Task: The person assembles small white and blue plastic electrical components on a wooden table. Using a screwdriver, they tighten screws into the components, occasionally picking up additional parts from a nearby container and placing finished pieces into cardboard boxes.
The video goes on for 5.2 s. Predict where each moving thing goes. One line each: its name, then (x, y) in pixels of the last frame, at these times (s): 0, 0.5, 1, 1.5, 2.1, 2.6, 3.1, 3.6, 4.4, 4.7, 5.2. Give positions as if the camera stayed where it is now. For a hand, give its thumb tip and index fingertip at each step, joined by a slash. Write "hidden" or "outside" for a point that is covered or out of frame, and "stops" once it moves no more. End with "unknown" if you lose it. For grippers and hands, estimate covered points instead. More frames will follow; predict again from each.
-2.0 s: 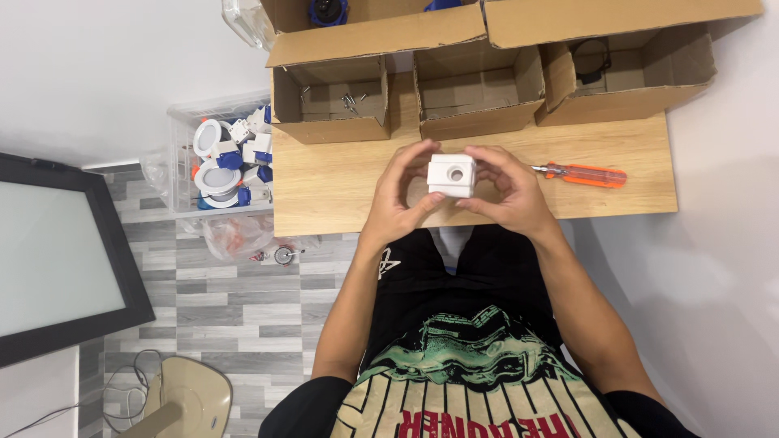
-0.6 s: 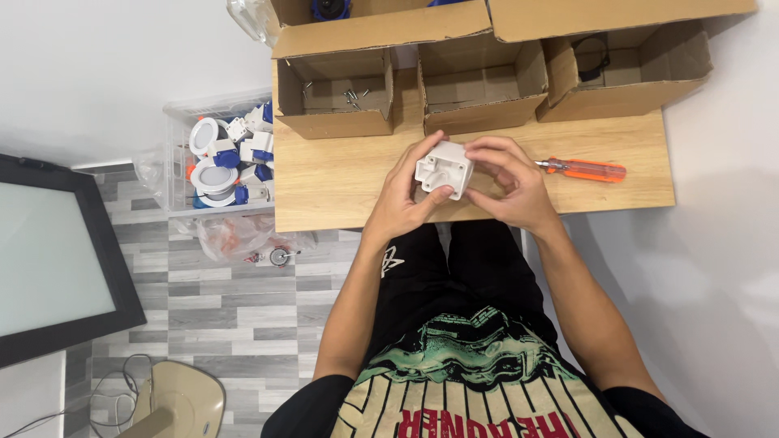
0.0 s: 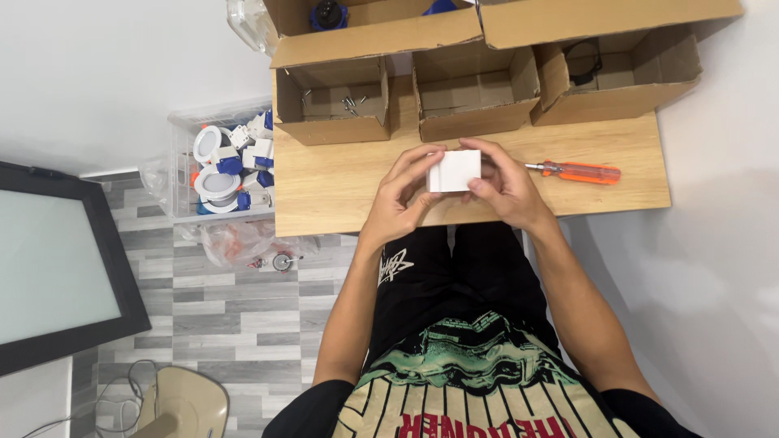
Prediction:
white plastic socket housing: (454, 172) (466, 175) (479, 170) (464, 151) (522, 10) outside hidden hidden (455, 83) stops
white socket with blue lid: hidden hidden hidden hidden hidden hidden hidden hidden (384, 205) (430, 227) (415, 236)
small round white cap: hidden hidden hidden hidden hidden hidden hidden hidden hidden (439, 227) (424, 230)
left hand: (445, 193)/(445, 152) (450, 193)/(441, 147) (461, 213)/(443, 147) (450, 197)/(440, 152) (427, 193)/(432, 183) (446, 182)/(452, 170) (351, 133)/(361, 117) (306, 149)/(292, 129) (386, 217)/(372, 186) (431, 242)/(424, 207) (427, 238)/(429, 226)
right hand: (470, 182)/(463, 142) (459, 200)/(470, 139) (456, 204)/(465, 140) (452, 212)/(462, 137) (521, 60)/(547, 3) outside unknown

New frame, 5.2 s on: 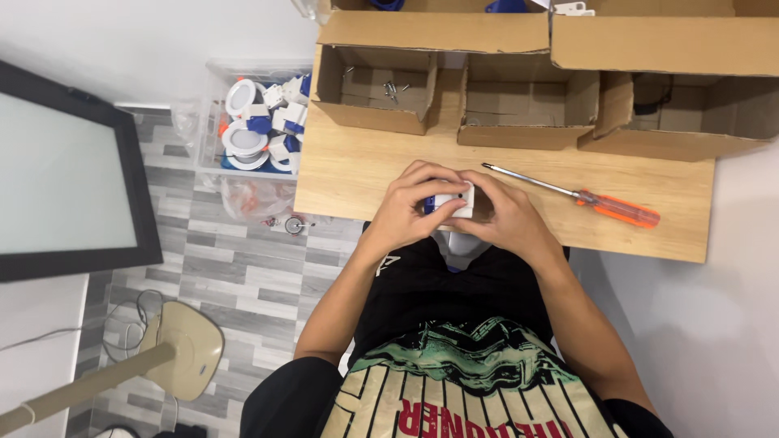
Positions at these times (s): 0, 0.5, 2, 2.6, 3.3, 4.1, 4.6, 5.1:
white socket with blue lid: (450, 201) (447, 202) (456, 207) (457, 199) (450, 194) (441, 176) (443, 181) (446, 183)
orange-handled screwdriver: (584, 197) (584, 197) (584, 197) (584, 197) (584, 197) (585, 196) (583, 222) (568, 219)
small round white cap: (460, 196) (455, 195) hidden hidden (483, 104) (507, 98) stops
left hand: (464, 204)/(469, 191) (465, 210)/(463, 192) (464, 199)/(485, 200) (467, 201)/(477, 193) (508, 121)/(498, 102) (431, 203)/(460, 163) (463, 203)/(444, 165) (467, 206)/(446, 166)
right hand: (451, 219)/(460, 174) (445, 221)/(455, 175) (448, 219)/(459, 172) (449, 220)/(460, 175) (450, 224)/(461, 169) (585, 211)/(603, 199) (627, 240)/(632, 230) (611, 234)/(615, 229)

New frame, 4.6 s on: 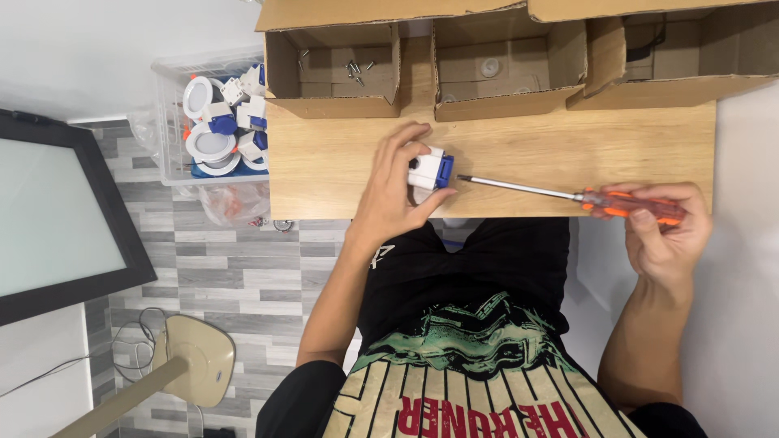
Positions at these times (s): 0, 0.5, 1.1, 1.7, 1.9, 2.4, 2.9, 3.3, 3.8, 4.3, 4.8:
orange-handled screwdriver: (588, 198) (571, 199) stops
right hand: (637, 209)/(641, 197) (618, 204)/(622, 198) (597, 214)/(603, 198) (597, 210)/(603, 200) (594, 216)/(602, 201) (585, 222)/(603, 200) (592, 212)/(603, 200) (598, 200)/(595, 195) (604, 198)/(597, 191) (591, 213)/(602, 195) (585, 221)/(602, 192)

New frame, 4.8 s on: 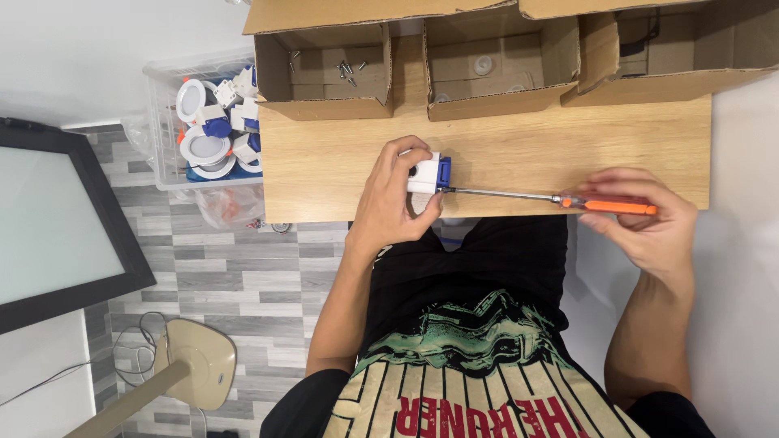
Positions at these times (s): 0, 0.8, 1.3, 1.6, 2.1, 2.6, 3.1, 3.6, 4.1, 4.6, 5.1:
orange-handled screwdriver: (565, 201) (565, 204) (566, 203) (566, 201) (570, 203) (577, 209) (581, 203) (587, 194) (586, 198) (574, 201) (567, 200)
small metal screw: (444, 190) (445, 190) (444, 190) (444, 190) (444, 191) (452, 198) (353, 74) hidden hidden hidden hidden
left hand: (439, 195)/(428, 157) (439, 195)/(429, 156) (438, 195)/(428, 156) (439, 195)/(428, 156) (444, 194)/(428, 157) (445, 193)/(448, 196) (359, 76)/(345, 81) (448, 201)/(433, 147) (453, 203)/(437, 173) (455, 202)/(446, 172) (458, 205)/(447, 173)
right hand: (582, 220)/(598, 191) (602, 201)/(593, 194) (603, 200)/(594, 194) (593, 214)/(600, 195) (599, 206)/(609, 187) (607, 221)/(618, 206) (606, 218)/(618, 202) (631, 206)/(638, 192) (638, 204)/(639, 196) (625, 206)/(628, 197) (621, 194)/(611, 195)

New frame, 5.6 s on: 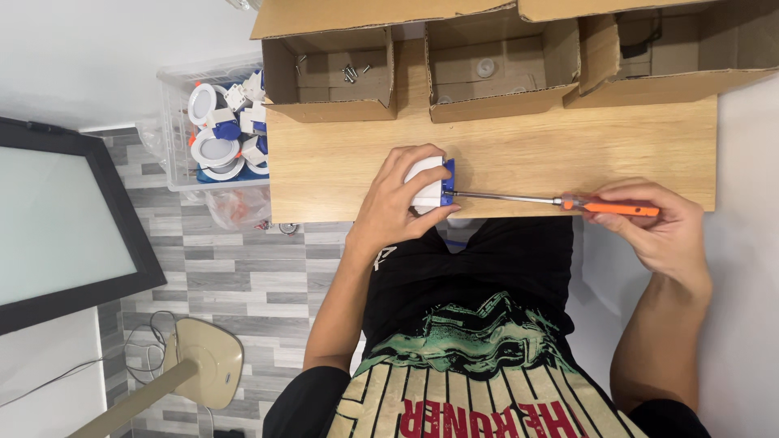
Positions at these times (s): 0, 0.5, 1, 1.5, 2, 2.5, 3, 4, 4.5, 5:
left hand: (459, 205)/(448, 174) (459, 204)/(448, 173) (459, 204)/(449, 173) (459, 204)/(448, 172) (450, 201)/(449, 175) (442, 196)/(448, 176) (443, 197)/(447, 176) (441, 196)/(445, 175) (441, 195)/(445, 175) (452, 194)/(446, 179)
right hand: (597, 219)/(605, 199) (597, 208)/(601, 197) (596, 208)/(603, 197) (597, 203)/(600, 196) (597, 204)/(599, 196) (602, 196)/(600, 196) (600, 203)/(599, 196) (607, 198)/(602, 194) (604, 202)/(603, 194) (609, 225)/(624, 222)

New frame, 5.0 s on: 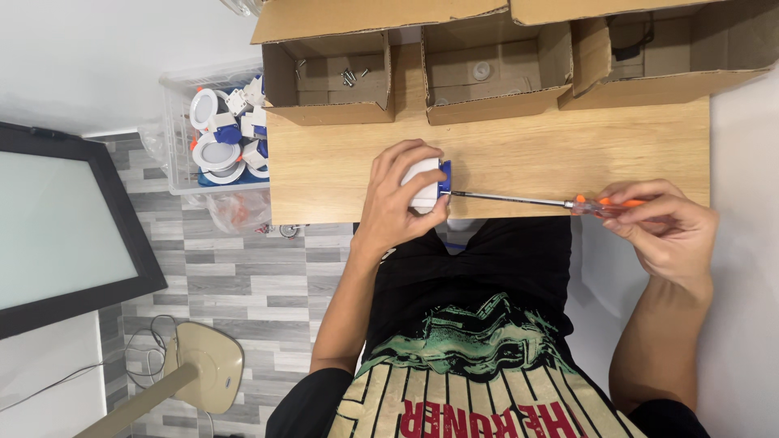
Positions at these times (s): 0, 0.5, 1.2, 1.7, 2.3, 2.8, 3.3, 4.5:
orange-handled screwdriver: (578, 204) (593, 206) (604, 199) (601, 191) (593, 198) (576, 202) (572, 200) (566, 206)
small metal screw: (446, 192) (455, 192) (344, 72) hidden hidden hidden hidden hidden
left hand: (450, 194)/(445, 179) (451, 197)/(449, 194) (352, 72)/(333, 81) (446, 217)/(435, 154) (457, 196)/(441, 174) (455, 195)/(443, 179) (454, 195)/(447, 178) (454, 196)/(450, 177)
right hand: (607, 225)/(621, 221) (620, 227)/(639, 227) (631, 217)/(651, 207) (652, 206)/(650, 192) (646, 206)/(648, 197) (630, 210)/(631, 199) (626, 201)/(624, 196) (606, 209)/(600, 190)

